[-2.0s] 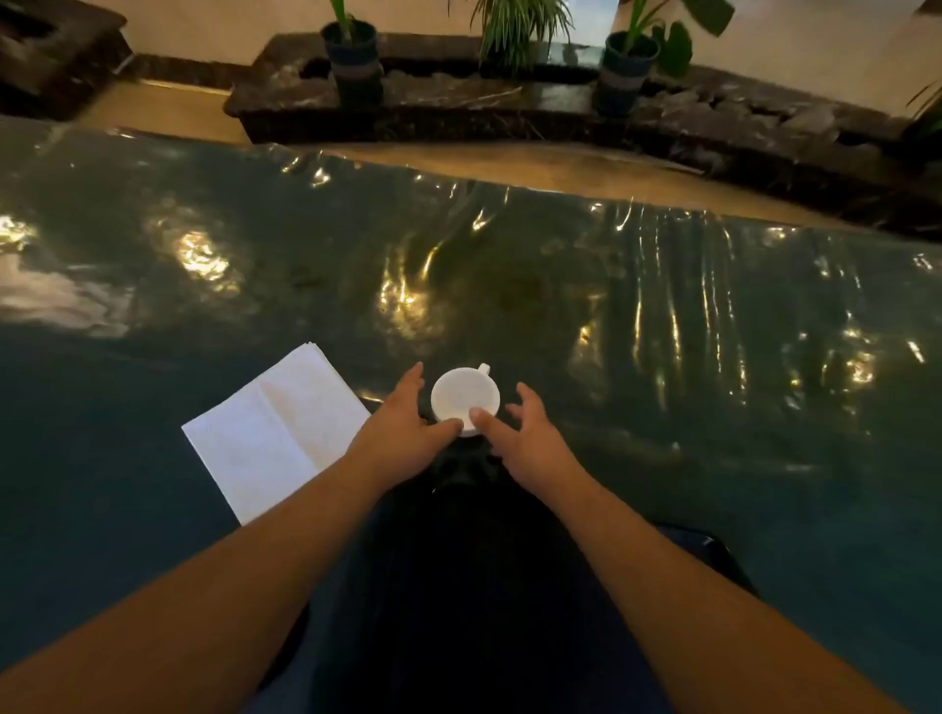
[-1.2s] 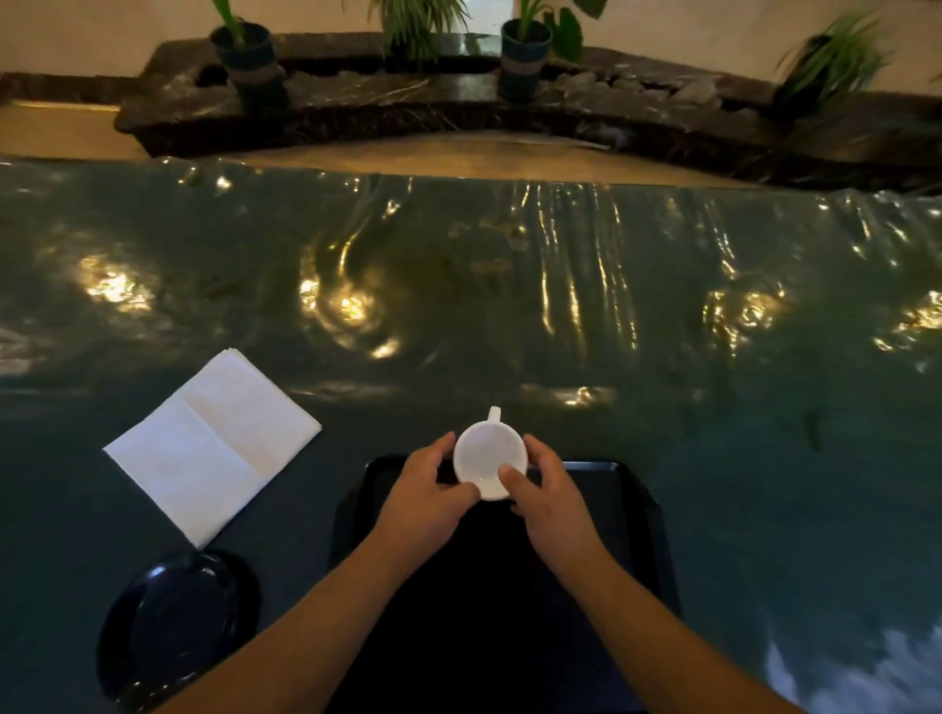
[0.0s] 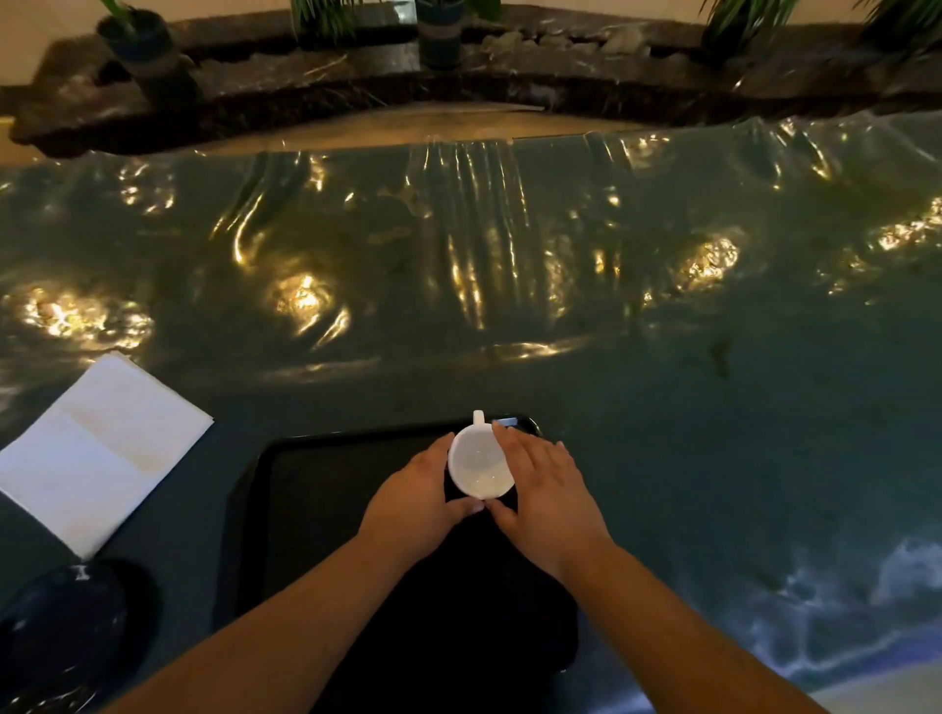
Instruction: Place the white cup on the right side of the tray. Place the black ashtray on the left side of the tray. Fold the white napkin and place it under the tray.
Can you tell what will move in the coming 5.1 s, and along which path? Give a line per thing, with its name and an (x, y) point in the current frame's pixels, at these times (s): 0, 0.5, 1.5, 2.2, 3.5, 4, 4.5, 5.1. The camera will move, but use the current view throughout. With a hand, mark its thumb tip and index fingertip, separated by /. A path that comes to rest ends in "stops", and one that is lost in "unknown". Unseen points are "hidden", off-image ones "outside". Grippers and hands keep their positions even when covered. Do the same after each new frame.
white cup: (481, 461) (517, 456) stops
black round ashtray: (56, 636) (56, 636) (56, 636) (140, 558) (326, 508) (319, 500) stops
left hand: (487, 505)/(467, 431) (511, 493)/(490, 419) (37, 571)/outside (77, 570)/(61, 540) (312, 562)/(277, 480) (175, 534)/(145, 496) (82, 552)/(67, 541) (96, 533)/(99, 536)
right hand: (487, 497)/(499, 423) (522, 490)/(534, 416) (80, 580)/(109, 501) (155, 535)/(193, 488) (333, 564)/(352, 461) (217, 521)/(233, 451) (91, 509)/(128, 475) (141, 479)/(145, 468)

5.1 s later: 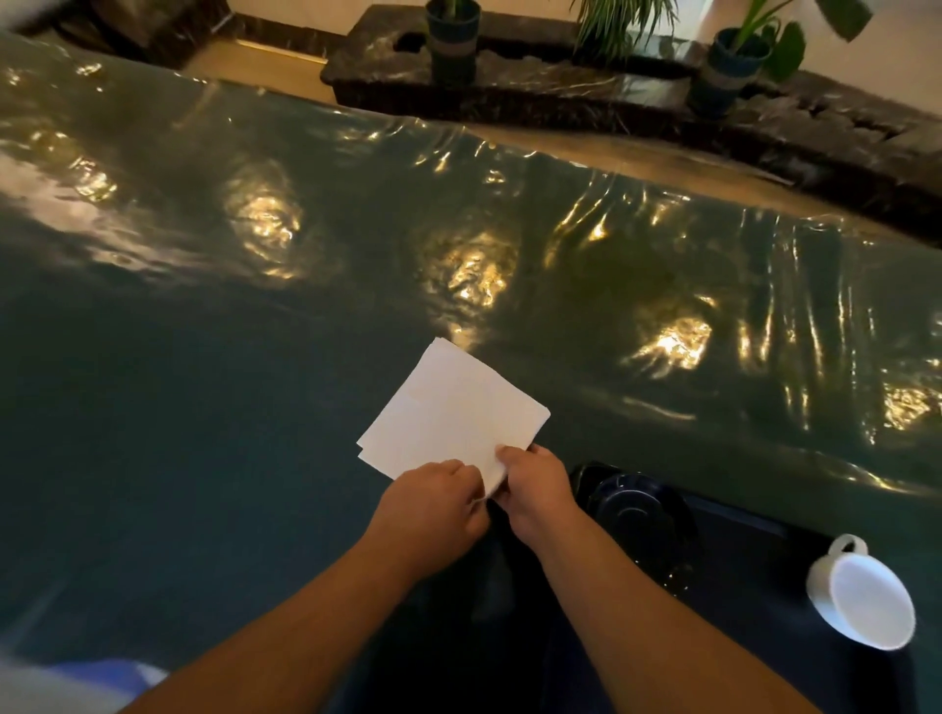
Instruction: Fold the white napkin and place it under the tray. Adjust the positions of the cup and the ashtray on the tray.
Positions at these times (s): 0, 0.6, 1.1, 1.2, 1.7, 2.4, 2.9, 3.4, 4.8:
white napkin: (453, 418) (547, 501) (661, 532) (683, 545) (721, 525) (666, 653) (644, 650) (636, 646) (636, 646)
left hand: (487, 495)/(473, 494) (482, 447)/(478, 482) (619, 494)/(624, 493) (646, 504)/(646, 501) (719, 512)/(698, 523) (655, 666)/(639, 645) outside/(615, 668) (628, 618)/(604, 535) (647, 590)/(622, 509)
right hand: (497, 452)/(496, 441) (565, 455)/(545, 455) (820, 524)/(780, 507) (850, 543)/(815, 533) (911, 579)/(883, 584) outside/(815, 679) outside/(730, 680) (695, 637)/(700, 551) (697, 625)/(697, 551)

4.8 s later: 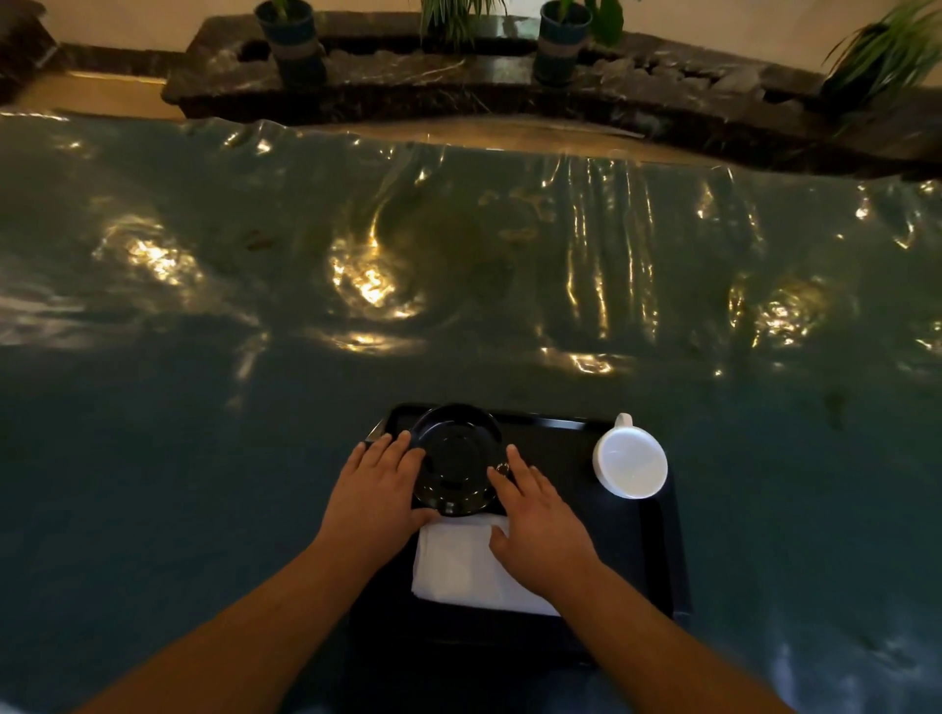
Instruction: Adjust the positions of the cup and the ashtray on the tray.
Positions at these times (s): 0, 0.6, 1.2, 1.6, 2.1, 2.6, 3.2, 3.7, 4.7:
black round ashtray: (458, 461) (476, 464) (493, 465) (503, 466) (506, 459) (506, 459) (506, 459) (506, 459) (518, 459)
left hand: (443, 503)/(422, 438) (461, 504)/(437, 441) (479, 505)/(455, 443) (489, 505)/(466, 441) (583, 490)/(560, 433) (624, 471)/(617, 436) (622, 455)/(612, 410) (623, 470)/(615, 439) (576, 490)/(524, 409)
right hand: (493, 523)/(491, 459) (520, 526)/(531, 459) (538, 528)/(550, 462) (545, 531)/(559, 464) (633, 520)/(648, 469) (659, 492)/(661, 458) (673, 497)/(684, 469) (681, 474)/(692, 440) (611, 483)/(646, 419)

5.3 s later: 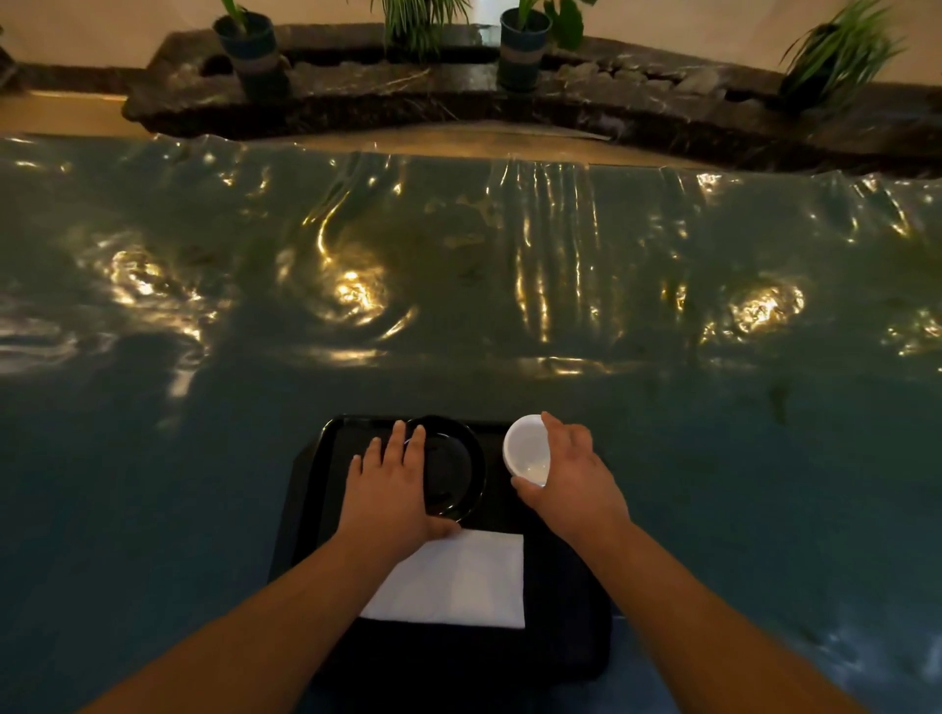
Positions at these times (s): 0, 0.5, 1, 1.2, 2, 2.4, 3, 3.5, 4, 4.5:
white cup: (536, 450) (514, 445) (501, 443) stops
black round ashtray: (433, 470) (417, 469) stops
white napkin: (442, 577) (442, 577) (442, 577) (442, 577) (441, 573) (442, 574) (441, 561) stops
left hand: (463, 519)/(414, 419) (437, 524)/(394, 421) (424, 526)/(396, 418) (424, 523)/(406, 429) (382, 634)/(379, 573) (385, 626)/(377, 572) (387, 605)/(375, 554) (382, 600)/(369, 549) (382, 594)/(371, 547) (384, 604)/(360, 532)
right hand: (514, 481)/(547, 416) (489, 473)/(526, 409) (474, 472)/(513, 408) (479, 468)/(519, 404) (489, 641)/(479, 560) (502, 657)/(491, 592) (506, 609)/(488, 565) (499, 603)/(479, 553) (499, 591)/(496, 542) (499, 594)/(493, 535)

